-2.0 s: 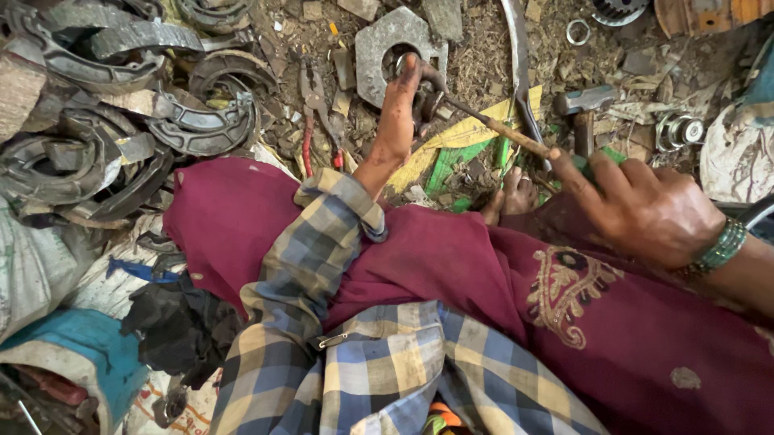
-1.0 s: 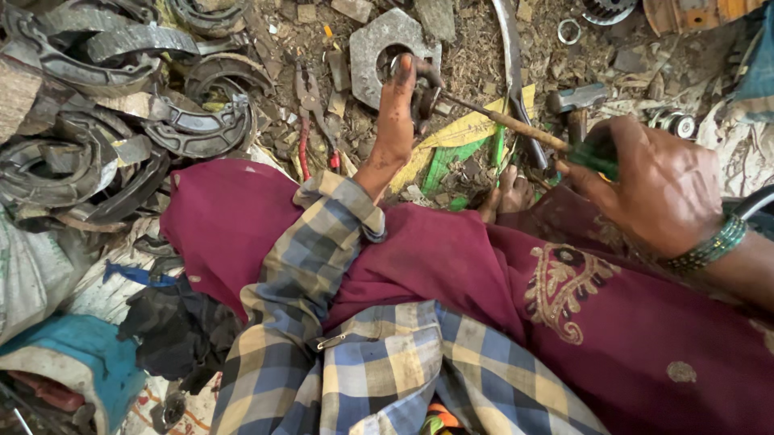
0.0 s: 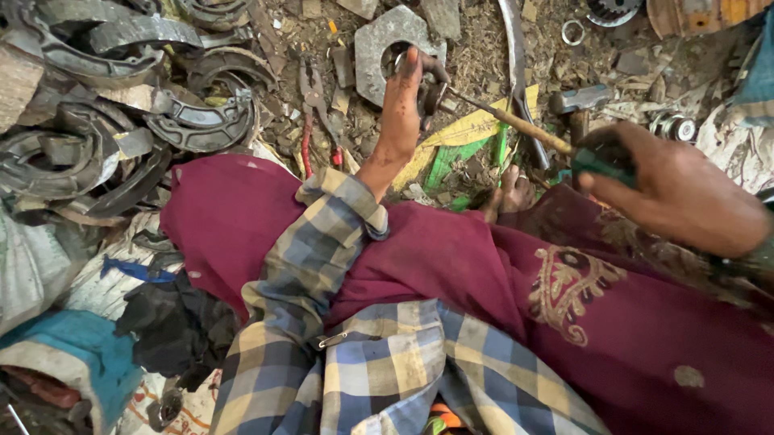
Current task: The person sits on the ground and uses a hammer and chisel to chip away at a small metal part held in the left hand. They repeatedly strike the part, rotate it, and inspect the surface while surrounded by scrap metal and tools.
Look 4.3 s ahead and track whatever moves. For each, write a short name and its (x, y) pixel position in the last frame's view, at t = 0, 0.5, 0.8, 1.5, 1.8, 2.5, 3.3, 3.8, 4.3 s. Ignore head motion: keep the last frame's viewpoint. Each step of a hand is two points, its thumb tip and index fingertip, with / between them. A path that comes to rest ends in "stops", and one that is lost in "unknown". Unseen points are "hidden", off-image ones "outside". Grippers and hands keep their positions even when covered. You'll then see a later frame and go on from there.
small dark metal part with tube stub: (432, 91) (427, 94) (416, 95) (425, 93) (424, 90) (423, 90) (427, 92) (427, 93) (421, 89)
long screwdriver with green handle and yellowish shaft: (542, 137) (541, 135) (528, 139) (544, 134) (540, 132) (543, 127) (550, 122) (552, 124) (578, 121)
left hand: (404, 64)/(443, 76) (404, 59)/(441, 81) (396, 58)/(429, 77) (403, 65)/(437, 79) (400, 60)/(437, 72) (398, 61)/(434, 68) (404, 66)/(440, 70) (406, 61)/(445, 75) (367, 39)/(433, 69)
right hand: (585, 185)/(593, 158) (608, 176)/(590, 153) (604, 176)/(559, 162) (589, 165)/(625, 157) (591, 175)/(628, 161) (606, 171)/(624, 177) (593, 156)/(630, 154) (605, 159)/(627, 150) (602, 156)/(636, 126)

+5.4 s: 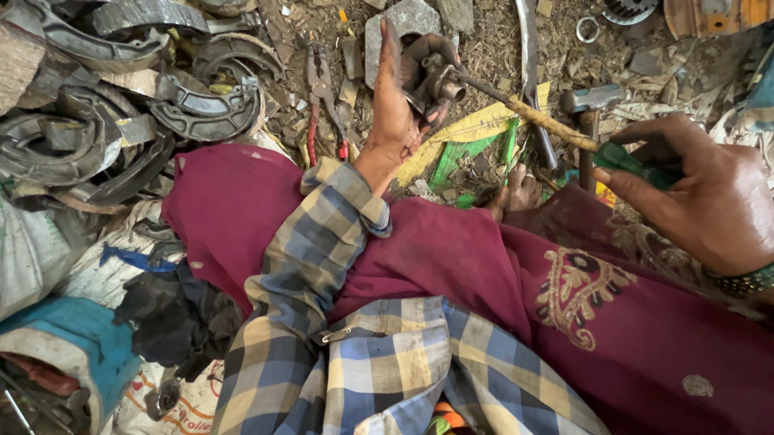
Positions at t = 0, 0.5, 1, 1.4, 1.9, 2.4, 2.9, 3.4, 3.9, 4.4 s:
small dark metal part with tube stub: (435, 82) (437, 85) (428, 86) (423, 79) (421, 79) (409, 69) (410, 74) (424, 89) (445, 98) (473, 135)
long screwdriver with green handle and yellowish shaft: (562, 132) (550, 147) (543, 140) (554, 137) (555, 117) (574, 137) (524, 179) stops
small light-green screwdriver: (510, 140) (510, 140) (510, 140) (510, 140) (510, 140) (510, 140) (510, 140) (508, 137) (666, 122) (566, 145)
left hand: (382, 32)/(452, 64) (398, 64)/(448, 58) (398, 62)/(440, 65) (388, 48)/(433, 57) (384, 38)/(437, 55) (340, 16)/(419, 41) (350, 23)/(420, 49) (382, 37)/(435, 70) (400, 37)/(463, 76) (411, 68)/(486, 112)
right hand: (606, 177)/(630, 140) (609, 187)/(600, 219) (591, 192)/(606, 161) (587, 177)/(601, 139) (611, 156)/(587, 133) (615, 171)/(608, 138) (560, 196)/(546, 181) (492, 138)/(516, 121) (663, 130)/(652, 109) (623, 185)/(611, 141)

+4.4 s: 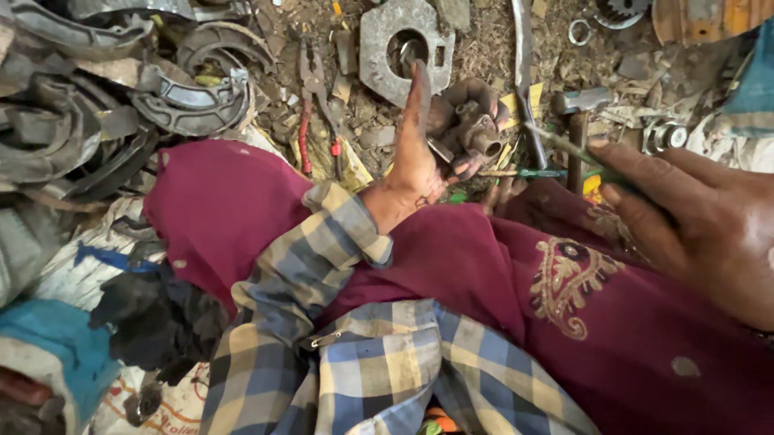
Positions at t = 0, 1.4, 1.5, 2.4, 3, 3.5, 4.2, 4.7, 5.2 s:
small dark metal part with tube stub: (469, 135) (474, 152) (474, 153) (476, 147) (477, 149) (457, 112) (465, 134) (467, 136) (450, 117)
small light-green screwdriver: (587, 155) (541, 164) (542, 163) (556, 165) (556, 160) (590, 145) (534, 170) (537, 174) (509, 114)
left hand: (408, 65)/(483, 112) (434, 98)/(489, 122) (445, 102)/(492, 140) (452, 114)/(492, 128) (455, 110)/(490, 130) (413, 62)/(471, 84) (414, 72)/(483, 103) (416, 74)/(484, 102) (398, 68)/(461, 83)
right hand: (616, 188)/(605, 144) (569, 203)/(550, 160) (569, 202)/(548, 159) (559, 179)/(597, 148) (584, 156)/(606, 173) (585, 161)/(623, 142) (547, 201)/(551, 157) (549, 203)/(547, 162) (588, 164)/(581, 122)

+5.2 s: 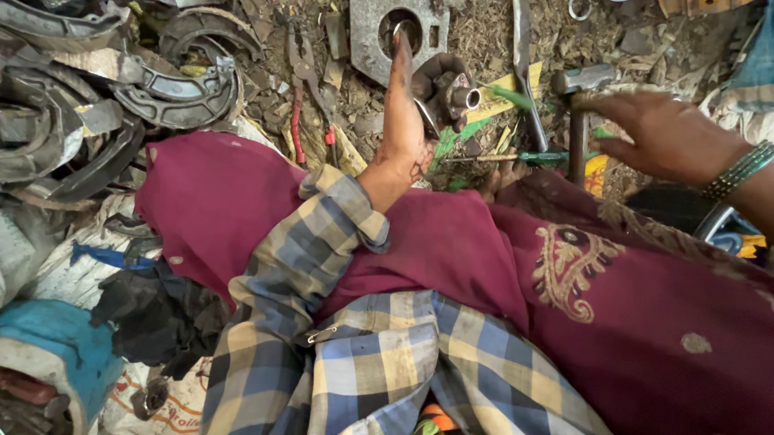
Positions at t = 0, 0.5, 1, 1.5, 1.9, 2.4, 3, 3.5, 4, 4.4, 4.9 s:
small dark metal part with tube stub: (446, 100) (437, 79) (424, 72) (410, 51) (403, 53) (423, 70) (428, 73) (429, 76) (429, 91) (419, 77) (426, 78)
long screwdriver with green handle and yellowish shaft: (512, 157) (510, 153) (507, 152) (669, 110) (567, 146) (557, 135) (557, 134) (546, 141) (536, 146) (538, 141) (540, 139)
small light-green screwdriver: (508, 95) (500, 119) stops
left hand: (391, 50)/(457, 64) (395, 30)/(447, 50) (374, 19)/(440, 44) outside/(418, 16) (356, 4)/(411, 26) (375, 12)/(431, 44) (382, 16)/(441, 44) (400, 32)/(440, 56) (407, 40)/(439, 72) (389, 23)/(427, 52) (400, 32)/(434, 60)
right hand: (590, 145)/(583, 101) (528, 183)/(522, 160) (529, 166)/(525, 142) (681, 174)/(677, 141) (659, 206)/(655, 156) (641, 192)/(640, 139) (637, 188)/(630, 133) (639, 170)/(615, 149) (600, 201)/(590, 161) (589, 183)/(607, 138) (598, 173)/(635, 153)

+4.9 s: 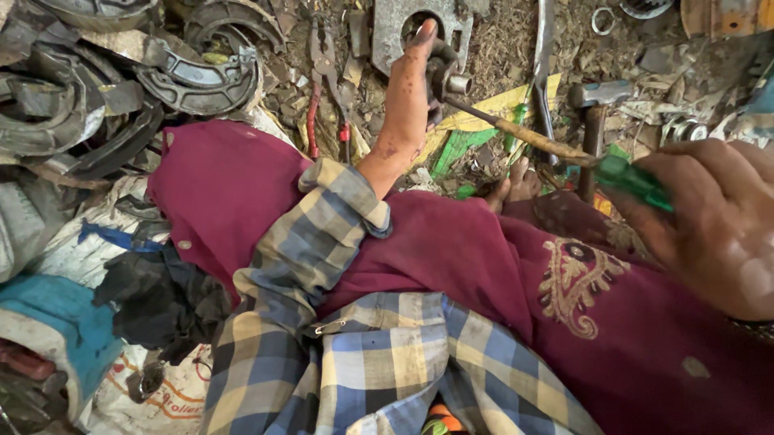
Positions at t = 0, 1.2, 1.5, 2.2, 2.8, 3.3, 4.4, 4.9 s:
small dark metal part with tube stub: (444, 82) (452, 84) (443, 56) (397, 53) (396, 64) (402, 67) (409, 76) (409, 72)
long screwdriver with green handle and yellowish shaft: (560, 150) (580, 146) (589, 189) (526, 195) (518, 169) stops
blue-headed hammer with wooden handle: (596, 112) (596, 112) (596, 112) (596, 112) (598, 112) (621, 94) (550, 70) (590, 42)
left hand: (423, 34)/(453, 64) (462, 67)/(461, 71) (441, 41)/(450, 44) (402, 74)/(388, 32) (398, 96)/(379, 76) (414, 90)/(390, 76) (419, 92)/(397, 86) (419, 90)/(397, 84)
right hand: (612, 188)/(650, 170) (629, 173)/(667, 158) (612, 206)/(638, 181) (522, 221)/(513, 198) (559, 161)/(604, 137) (598, 146)/(606, 144) (520, 102)/(545, 68) (523, 118)/(522, 109)

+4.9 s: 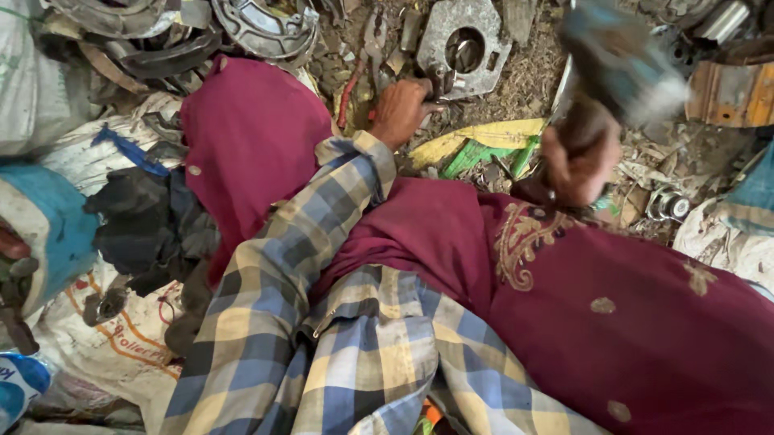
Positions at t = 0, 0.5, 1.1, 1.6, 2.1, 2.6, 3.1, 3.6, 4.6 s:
small dark metal part with tube stub: (440, 87) (439, 83) (439, 83) (435, 82) (432, 87) (406, 68) (421, 57) (421, 70) (406, 62)
blue-headed hammer with wooden handle: (607, 87) (559, 72) (596, 63) (508, 90) (488, 93) (562, 73) (578, 128) (592, 157) (596, 153)
left hand: (444, 106)/(427, 95) (443, 100)/(427, 92) (447, 101)/(430, 90) (433, 99)/(428, 90) (425, 98)/(420, 92) (415, 71)/(401, 72) (410, 63)/(418, 56) (392, 51)/(407, 47) (411, 43)/(410, 38)
right hand: (530, 156)/(532, 148) (534, 136)/(543, 124) (548, 126)/(569, 111) (501, 146)/(523, 127) (499, 139)/(510, 141) (531, 134)/(548, 119) (553, 170)/(551, 173) (556, 191)/(569, 207) (485, 119)/(482, 107)

